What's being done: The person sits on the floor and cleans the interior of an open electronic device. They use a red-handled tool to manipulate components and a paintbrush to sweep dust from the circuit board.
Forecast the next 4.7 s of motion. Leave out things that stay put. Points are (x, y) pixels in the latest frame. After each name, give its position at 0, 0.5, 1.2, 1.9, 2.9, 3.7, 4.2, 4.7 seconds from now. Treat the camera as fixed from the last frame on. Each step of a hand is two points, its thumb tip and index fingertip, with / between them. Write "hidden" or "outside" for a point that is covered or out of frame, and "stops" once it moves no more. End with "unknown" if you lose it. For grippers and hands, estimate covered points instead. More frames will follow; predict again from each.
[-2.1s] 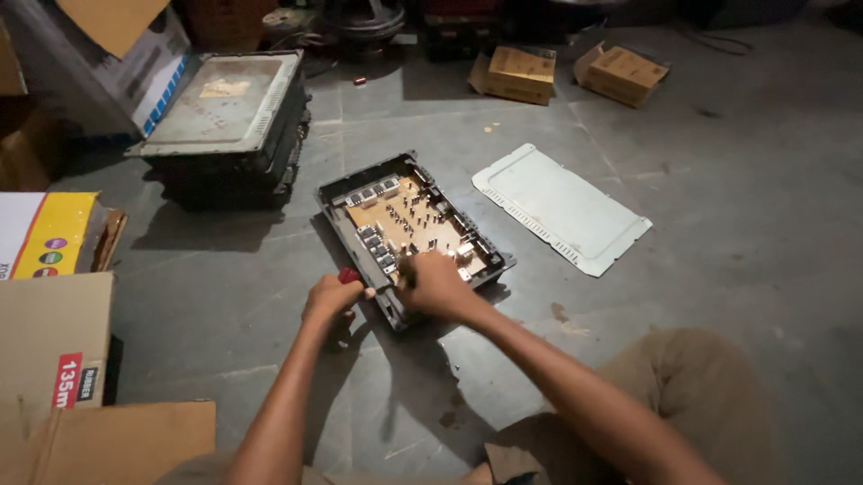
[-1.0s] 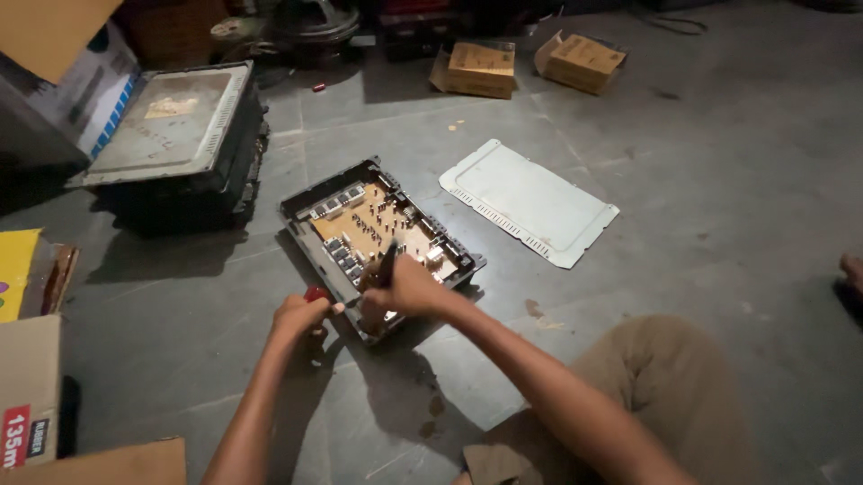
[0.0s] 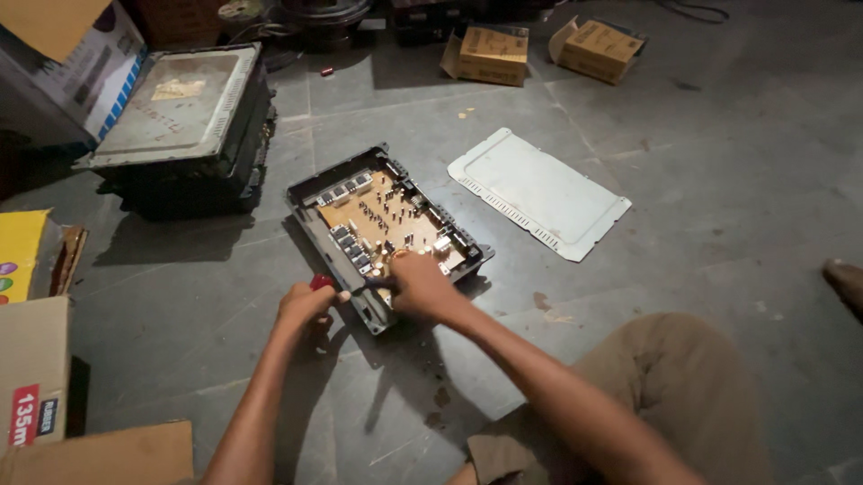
black-handled paintbrush: (387, 283) (404, 269) (421, 248) (383, 263) (369, 260) (353, 259) (365, 267) (412, 263)
right hand: (397, 290)/(400, 277) (404, 277)/(410, 266) (403, 263)/(422, 243) (361, 293)/(361, 285) (354, 261)/(353, 251) (342, 258)/(343, 245) (365, 286)/(366, 263) (425, 266)/(428, 251)

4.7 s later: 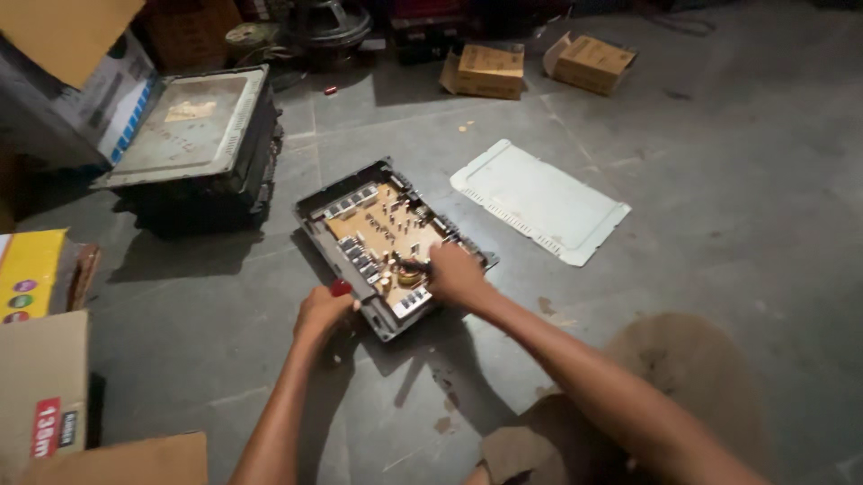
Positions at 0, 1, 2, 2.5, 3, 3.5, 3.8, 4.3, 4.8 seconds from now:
black-handled paintbrush: (421, 268) (395, 178) (417, 205) (387, 230) (373, 178) (356, 173) (342, 178) (347, 163) (317, 184)
red-handled screwdriver: (340, 292) (342, 295) (340, 290) (345, 286) (346, 285) (346, 286) (345, 288) (348, 286) (346, 276)
left hand: (352, 303)/(345, 307) (353, 306)/(346, 308) (354, 297)/(344, 302) (356, 297)/(349, 300) (357, 296)/(350, 301) (358, 300)/(347, 301) (357, 300)/(352, 303) (360, 297)/(356, 304) (353, 288)/(356, 293)
right hand: (434, 271)/(436, 256) (390, 191)/(394, 182) (405, 213)/(412, 199) (390, 227)/(397, 214) (362, 192)/(370, 191) (349, 186)/(358, 183) (327, 184)/(332, 191) (344, 183)/(351, 178) (324, 192)/(326, 189)

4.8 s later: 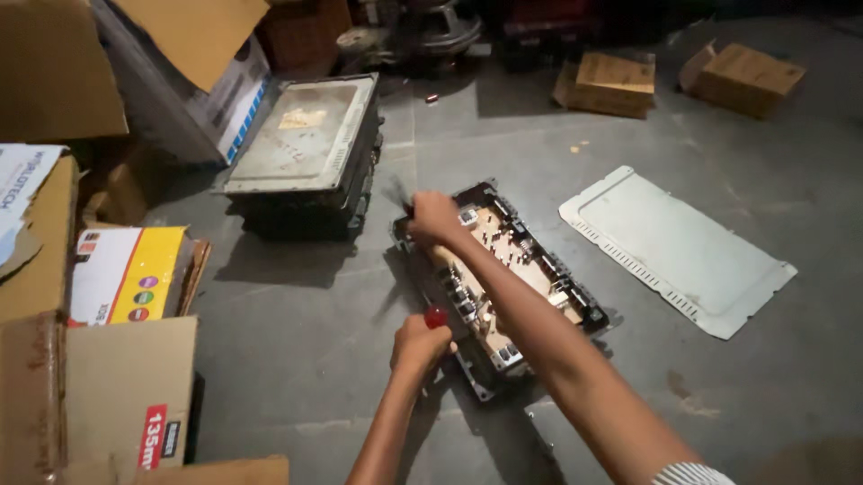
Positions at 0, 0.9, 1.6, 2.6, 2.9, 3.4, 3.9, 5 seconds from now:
black-handled paintbrush: (410, 212) (472, 225) (481, 247) (530, 304) (499, 308) (435, 229) (417, 210) (436, 205)
red-handled screwdriver: (434, 321) (431, 332) (423, 337) (422, 337) (421, 334) (425, 330) (428, 326) (423, 339)
left hand: (442, 337)/(443, 340) (442, 348)/(440, 351) (435, 349)/(438, 349) (441, 353)/(427, 366) (438, 352)/(427, 362) (442, 347)/(434, 359) (446, 343)/(433, 350) (444, 353)/(425, 349)
right hand: (417, 221)/(418, 218) (448, 243)/(452, 233) (478, 256)/(473, 247) (512, 321)/(518, 317) (484, 328)/(487, 325) (429, 220)/(431, 229) (406, 217)/(416, 222) (432, 194)/(430, 209)

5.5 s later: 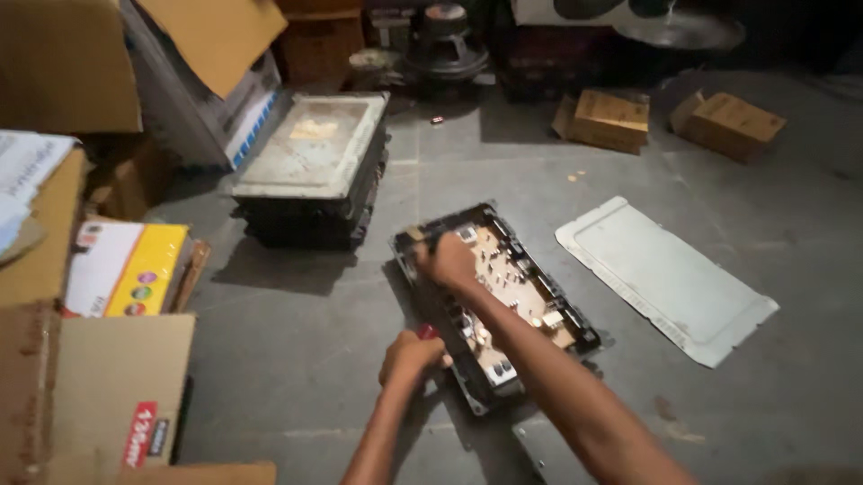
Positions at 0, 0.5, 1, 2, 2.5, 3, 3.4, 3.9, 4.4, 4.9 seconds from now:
black-handled paintbrush: (430, 247) (485, 213) (488, 239) (608, 261) (544, 324) (499, 324) (516, 308) (477, 317) (434, 237) (429, 240)
right hand: (415, 243)/(419, 246) (480, 211)/(484, 208) (481, 256)/(486, 248) (576, 279)/(576, 287) (531, 340)/(546, 329) (485, 342)/(486, 339) (484, 315)/(496, 324) (471, 335)/(481, 329) (419, 239)/(426, 237) (419, 237)/(425, 238)

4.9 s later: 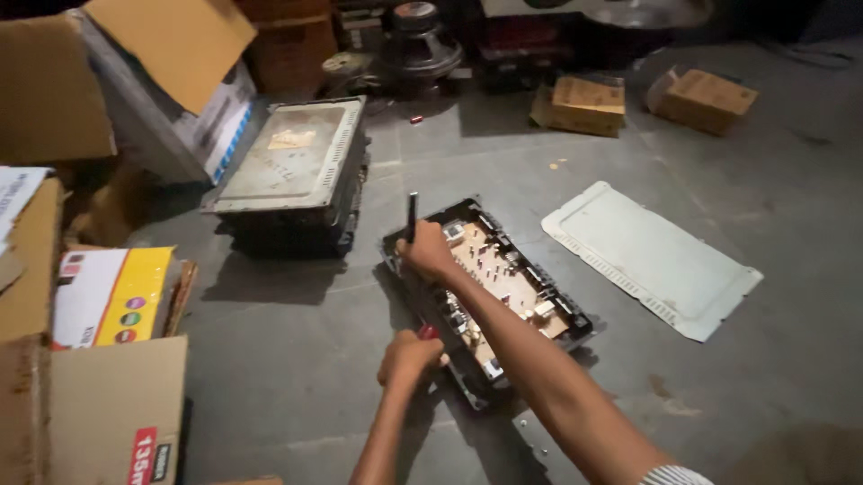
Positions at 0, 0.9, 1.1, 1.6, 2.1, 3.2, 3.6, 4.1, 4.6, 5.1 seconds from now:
black-handled paintbrush: (410, 236) (462, 204) (424, 206) (456, 202) (463, 218) (485, 271) (510, 262) (505, 276) (484, 334) (455, 312)
right hand: (399, 233)/(406, 234) (448, 214)/(456, 208) (407, 218)/(409, 221) (443, 214)/(440, 215) (458, 240)/(463, 223) (481, 268)/(485, 259) (500, 278)/(509, 277) (495, 289)/(493, 283) (474, 345)/(472, 329) (458, 334)/(456, 331)

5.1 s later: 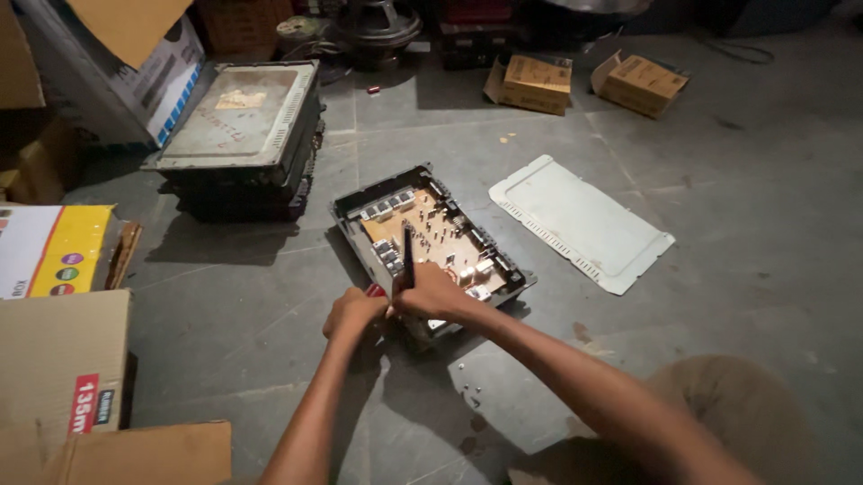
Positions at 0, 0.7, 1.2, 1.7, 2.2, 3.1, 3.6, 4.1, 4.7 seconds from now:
black-handled paintbrush: (407, 273) (421, 280) (423, 280) (440, 201) (424, 173) (371, 209) (422, 218) (428, 261) (449, 258)
right hand: (409, 294)/(408, 292) (402, 294)/(411, 290) (412, 302)/(412, 302) (427, 204)/(432, 196) (413, 173)/(412, 164) (359, 220)/(360, 212) (411, 232)/(414, 226) (411, 274)/(412, 272) (433, 272)/(437, 269)

